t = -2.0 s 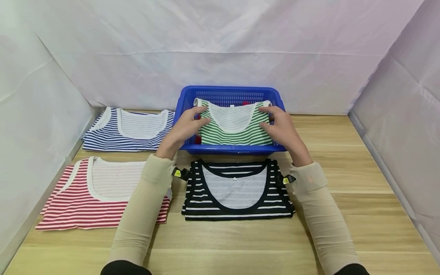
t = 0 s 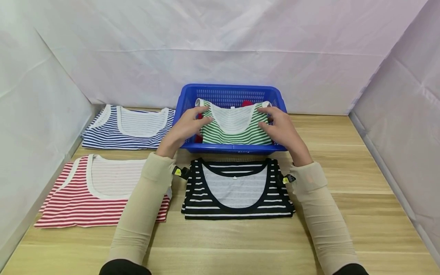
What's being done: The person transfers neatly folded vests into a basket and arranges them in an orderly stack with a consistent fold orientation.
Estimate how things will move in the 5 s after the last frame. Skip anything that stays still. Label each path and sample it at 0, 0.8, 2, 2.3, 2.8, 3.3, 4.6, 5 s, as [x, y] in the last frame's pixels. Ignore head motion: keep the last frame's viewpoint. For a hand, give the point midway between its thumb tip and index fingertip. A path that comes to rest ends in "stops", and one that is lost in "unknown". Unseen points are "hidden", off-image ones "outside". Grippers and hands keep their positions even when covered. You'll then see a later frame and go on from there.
left hand: [210, 111] [210, 114] [206, 117] [206, 116] [210, 116] [212, 125] [214, 178] [203, 170]
right hand: [258, 116] [261, 116] [265, 115] [265, 116] [262, 116] [260, 119] [288, 157] [293, 179]

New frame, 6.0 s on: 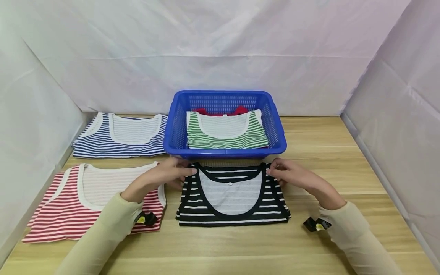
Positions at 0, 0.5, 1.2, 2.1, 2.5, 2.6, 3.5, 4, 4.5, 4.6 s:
black and white striped folded vest: [232, 195] [232, 196] [232, 193] [234, 191] [237, 191] [238, 190] [242, 186] [242, 175] [242, 168] [242, 165]
left hand: [192, 167] [197, 173] [198, 187] [201, 186] [201, 183] [201, 183] [198, 178] [192, 167] [188, 160] [188, 158]
right hand: [270, 174] [269, 177] [270, 178] [264, 184] [270, 182] [271, 182] [285, 174] [291, 163] [294, 157] [295, 156]

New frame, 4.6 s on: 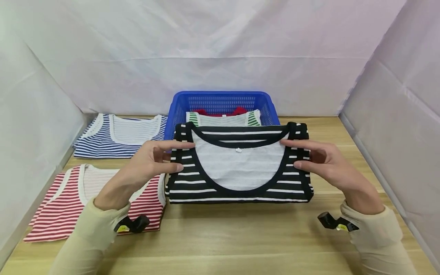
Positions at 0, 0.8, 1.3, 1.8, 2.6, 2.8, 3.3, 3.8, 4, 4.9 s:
black and white striped folded vest: [240, 163] [238, 138] [240, 115] [239, 101] [234, 102] [232, 104] [229, 107] [229, 109] [228, 110] [227, 114]
left hand: [187, 158] [183, 130] [185, 110] [189, 101] [192, 101] [191, 101] [189, 102] [188, 102] [188, 103] [191, 107]
right hand: [292, 155] [293, 128] [295, 107] [288, 97] [276, 102] [273, 102] [269, 104] [268, 105] [267, 106] [265, 110]

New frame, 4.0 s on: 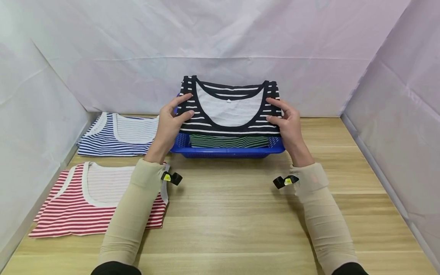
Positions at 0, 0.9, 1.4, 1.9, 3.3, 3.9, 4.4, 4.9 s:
black and white striped folded vest: [230, 110] [229, 115] [230, 117] [229, 117] [229, 123] stops
left hand: [191, 103] [193, 107] [194, 108] [193, 108] [197, 112] [199, 111] [201, 112] [202, 113]

